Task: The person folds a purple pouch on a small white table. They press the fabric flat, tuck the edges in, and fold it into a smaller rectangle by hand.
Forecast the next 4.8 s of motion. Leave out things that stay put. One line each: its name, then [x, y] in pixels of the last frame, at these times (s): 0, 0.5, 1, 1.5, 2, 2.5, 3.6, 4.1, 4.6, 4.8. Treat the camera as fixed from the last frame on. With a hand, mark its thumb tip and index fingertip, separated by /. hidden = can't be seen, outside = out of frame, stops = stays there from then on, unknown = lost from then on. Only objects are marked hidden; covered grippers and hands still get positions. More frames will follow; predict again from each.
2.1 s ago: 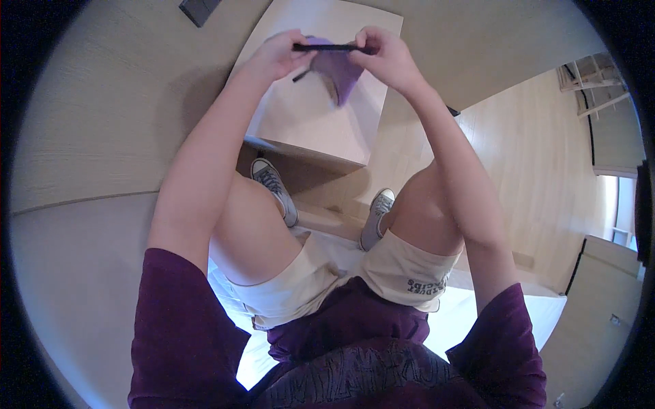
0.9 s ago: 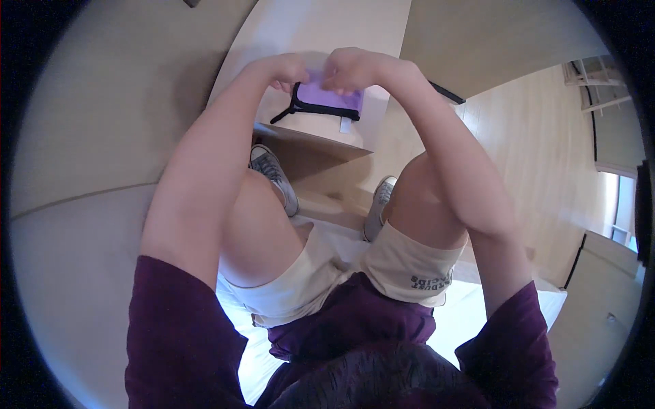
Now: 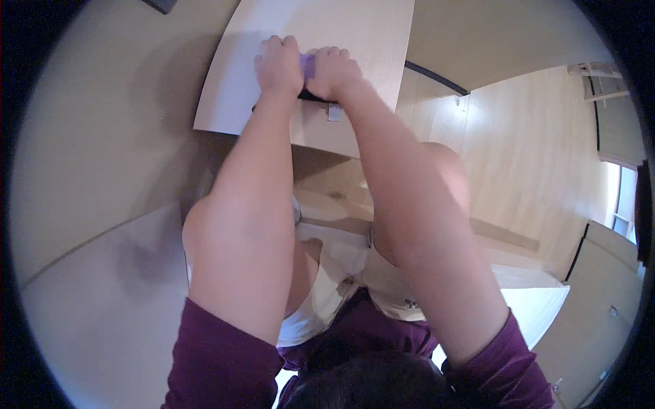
purple cloth with black trim: [310, 74] [316, 71] [327, 85] [310, 89] [266, 77] [244, 73] [250, 66] [290, 66] [325, 74] [331, 76]
left hand: [296, 59]/[296, 54] [310, 81]/[306, 51] [322, 89]/[312, 63] [302, 86]/[297, 75] [253, 87]/[245, 88] [260, 92]/[255, 78] [255, 88]/[250, 79] [308, 28]/[312, 31] [301, 38]/[297, 33] [294, 62]/[284, 46]
right hand: [315, 78]/[321, 57] [312, 80]/[314, 43] [329, 93]/[350, 64] [333, 98]/[338, 92] [278, 55]/[284, 46] [280, 93]/[283, 84] [309, 97]/[309, 93] [318, 59]/[342, 29] [379, 78]/[386, 74] [390, 76]/[390, 69]

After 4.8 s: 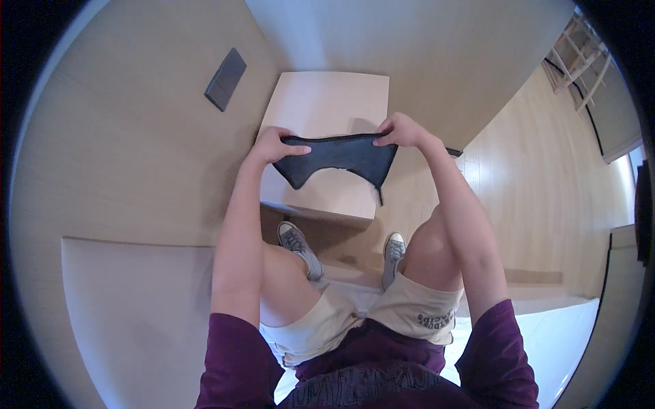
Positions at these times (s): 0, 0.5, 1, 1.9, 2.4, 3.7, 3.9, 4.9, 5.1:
purple cloth with black trim: [336, 154] [327, 149] [332, 173] [340, 167] [330, 116] [314, 115] [318, 112] [327, 131] [324, 150]
left hand: [307, 148]/[297, 140] [285, 179]/[284, 170] [334, 203]/[335, 198] [329, 190]/[336, 187] [282, 120]/[281, 107] [265, 107]/[276, 102] [261, 112]/[269, 109] [280, 134]/[285, 136] [275, 140]/[281, 143]
right hand: [378, 142]/[377, 137] [377, 155]/[368, 149] [363, 154]/[358, 143] [343, 131]/[350, 132] [365, 89]/[365, 92] [349, 103]/[348, 85] [356, 96]/[352, 76] [347, 105]/[359, 101] [349, 114]/[353, 112]

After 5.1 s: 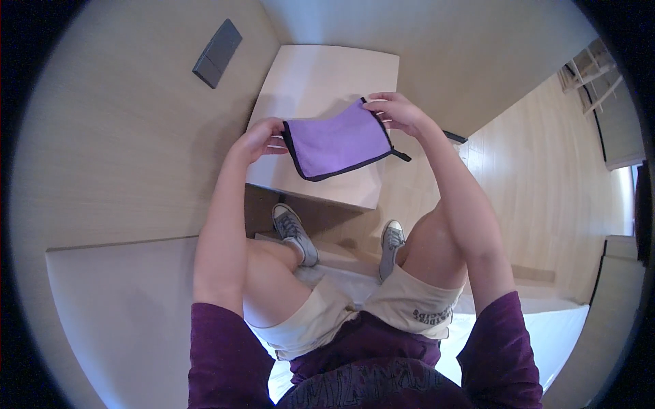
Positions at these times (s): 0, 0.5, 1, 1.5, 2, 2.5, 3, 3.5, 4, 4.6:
purple cloth with black trim: [336, 141] [336, 148] [338, 146] [336, 144] [334, 137] [309, 109] [317, 144] [330, 166] stops
left hand: [284, 127]/[290, 129] [305, 169]/[300, 160] [316, 177]/[317, 171] [322, 183]/[323, 173] [317, 163]/[312, 155] [274, 99]/[276, 98] [281, 122]/[283, 128] [281, 163]/[277, 155] [308, 165]/[316, 149] [327, 161]/[351, 148]
right hand: [366, 107]/[369, 101] [377, 154]/[383, 142] [386, 159]/[383, 153] [386, 144]/[387, 141] [367, 132]/[377, 131] [355, 87]/[353, 76] [356, 112]/[364, 116] [368, 143]/[365, 140] [368, 175]/[378, 172] [367, 164]/[371, 163]

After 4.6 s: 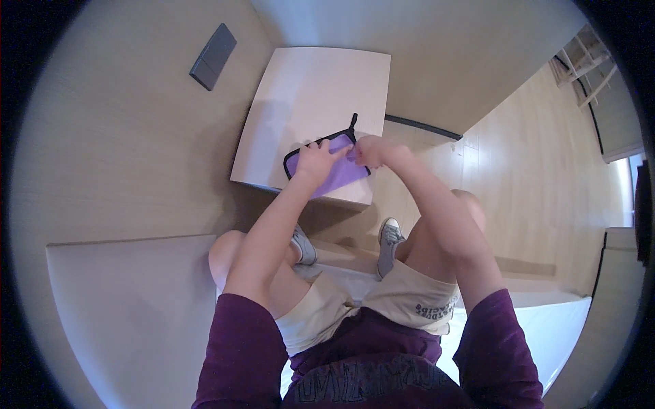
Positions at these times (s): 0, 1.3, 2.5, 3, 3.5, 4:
purple cloth with black trim: [327, 165] [325, 167] [324, 165] [325, 162] [329, 168] [337, 154]
left hand: [324, 162]/[347, 149] [295, 162]/[287, 148] [313, 134]/[308, 141] [304, 146]/[303, 136] [310, 168]/[296, 156] [326, 141]/[323, 138]
right hand: [363, 164]/[367, 163] [319, 199]/[308, 184] [333, 182]/[331, 186] [333, 179]/[348, 162] [339, 186]/[363, 165] [343, 179]/[347, 174]

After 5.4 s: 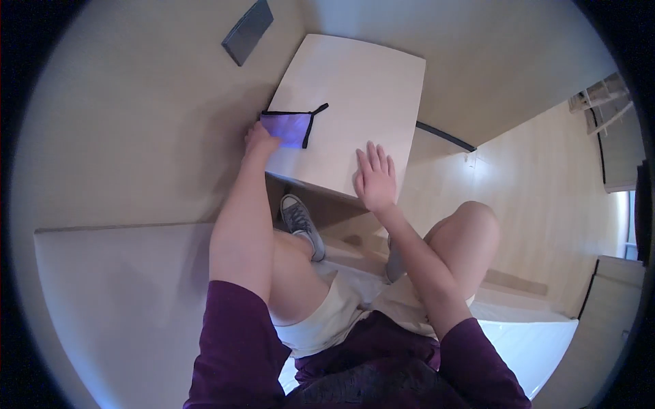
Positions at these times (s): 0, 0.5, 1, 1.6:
purple cloth with black trim: [286, 130] [300, 130] [352, 120] [385, 120]
left hand: [279, 140]/[262, 125] [282, 129]/[275, 127] [352, 77]/[350, 79] [399, 107]/[391, 108]
right hand: [362, 173]/[364, 151] [364, 172]/[368, 151] [379, 125]/[380, 106] [398, 101]/[394, 92]

